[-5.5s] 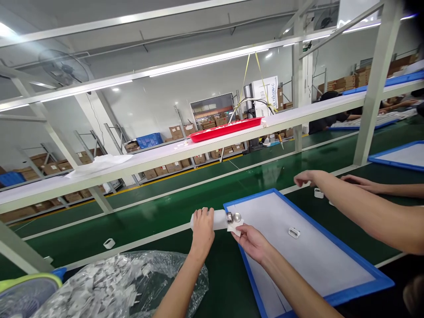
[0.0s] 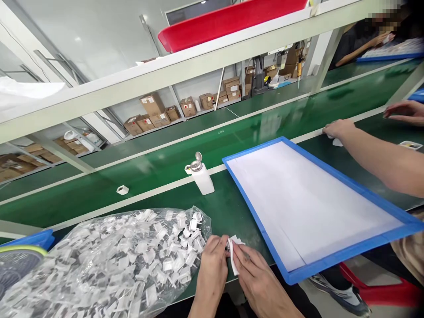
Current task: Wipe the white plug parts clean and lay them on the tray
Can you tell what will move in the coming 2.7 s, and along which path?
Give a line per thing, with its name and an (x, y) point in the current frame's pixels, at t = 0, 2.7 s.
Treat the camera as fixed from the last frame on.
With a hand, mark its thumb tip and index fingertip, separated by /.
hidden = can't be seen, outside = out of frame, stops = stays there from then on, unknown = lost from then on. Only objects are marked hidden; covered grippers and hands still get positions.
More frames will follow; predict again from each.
white plug part: (228, 247) (300, 186)
left hand: (221, 248)/(234, 242) (212, 248)/(207, 236)

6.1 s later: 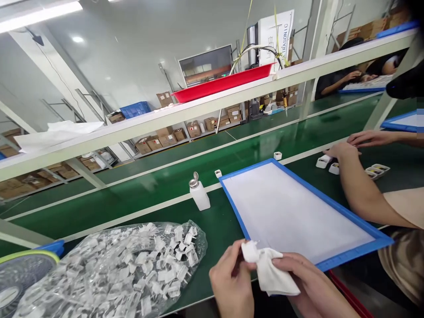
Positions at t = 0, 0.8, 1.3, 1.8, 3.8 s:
white wiping cloth: (275, 274) (244, 255) (230, 246) (224, 257) hidden
white plug part: (250, 252) (280, 214) stops
left hand: (248, 257)/(253, 242) (181, 243)/(189, 246) (213, 267)/(214, 255) (210, 280)/(217, 255) (220, 271)/(221, 261)

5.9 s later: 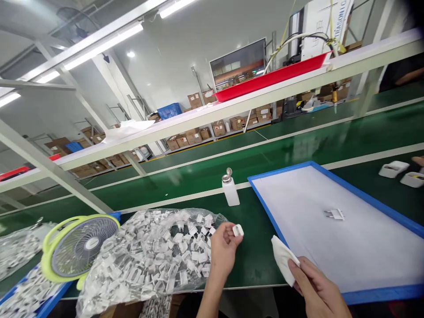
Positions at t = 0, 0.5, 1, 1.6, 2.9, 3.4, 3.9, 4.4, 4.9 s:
white wiping cloth: (284, 259) (252, 245) (252, 246) (259, 269) (283, 266) (280, 258) (278, 252) (276, 248) (254, 240)
white plug part: (238, 231) (248, 251) (250, 252) (245, 251) (272, 264) (302, 219) (320, 194) stops
white plug part: hidden hidden hidden hidden hidden hidden hidden (242, 235) (250, 247)
left hand: (239, 237)/(239, 228) (246, 259)/(258, 248) (247, 254)/(259, 250) (252, 255)/(248, 245) (291, 273)/(293, 270) unknown
right hand: (285, 263)/(286, 275) (260, 256)/(246, 243) (257, 255)/(246, 254) (257, 279)/(246, 276) (293, 282)/(277, 251) unknown

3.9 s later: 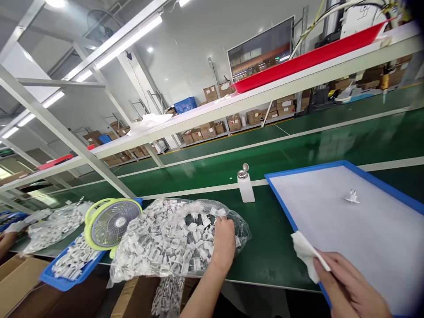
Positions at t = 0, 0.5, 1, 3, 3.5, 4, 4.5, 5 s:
white wiping cloth: (297, 254) (295, 249) (270, 238) hidden hidden hidden (268, 253) (268, 265)
white plug part: hidden (256, 231) (264, 244) (262, 272) (282, 273) (275, 271) (261, 257) (261, 263)
left hand: (230, 229)/(237, 230) (253, 229)/(255, 230) (258, 251)/(265, 238) (275, 277)/(281, 287) (266, 276)/(274, 260) (257, 271)/(275, 257) (251, 261)/(270, 253) (252, 260)/(271, 254)

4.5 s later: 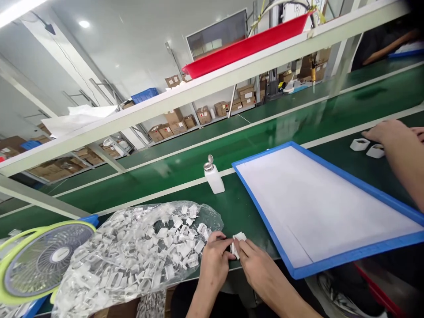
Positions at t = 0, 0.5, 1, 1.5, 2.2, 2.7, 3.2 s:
white wiping cloth: (238, 242) (240, 253) (237, 245) (250, 260) (252, 254) (266, 247) (277, 241)
white plug part: (233, 248) (233, 255) (232, 251) (236, 269) (228, 260) (278, 254) (341, 245)
left hand: (224, 256)/(240, 242) (224, 254)/(240, 242) (227, 254)/(241, 242) (225, 276)/(232, 258) (225, 272)/(238, 258) (327, 210)/(307, 179) (196, 231)/(203, 236)
right hand: (248, 260)/(232, 247) (249, 269)/(231, 252) (245, 262)/(232, 256) (260, 275)/(241, 251) (257, 268)/(242, 241) unknown

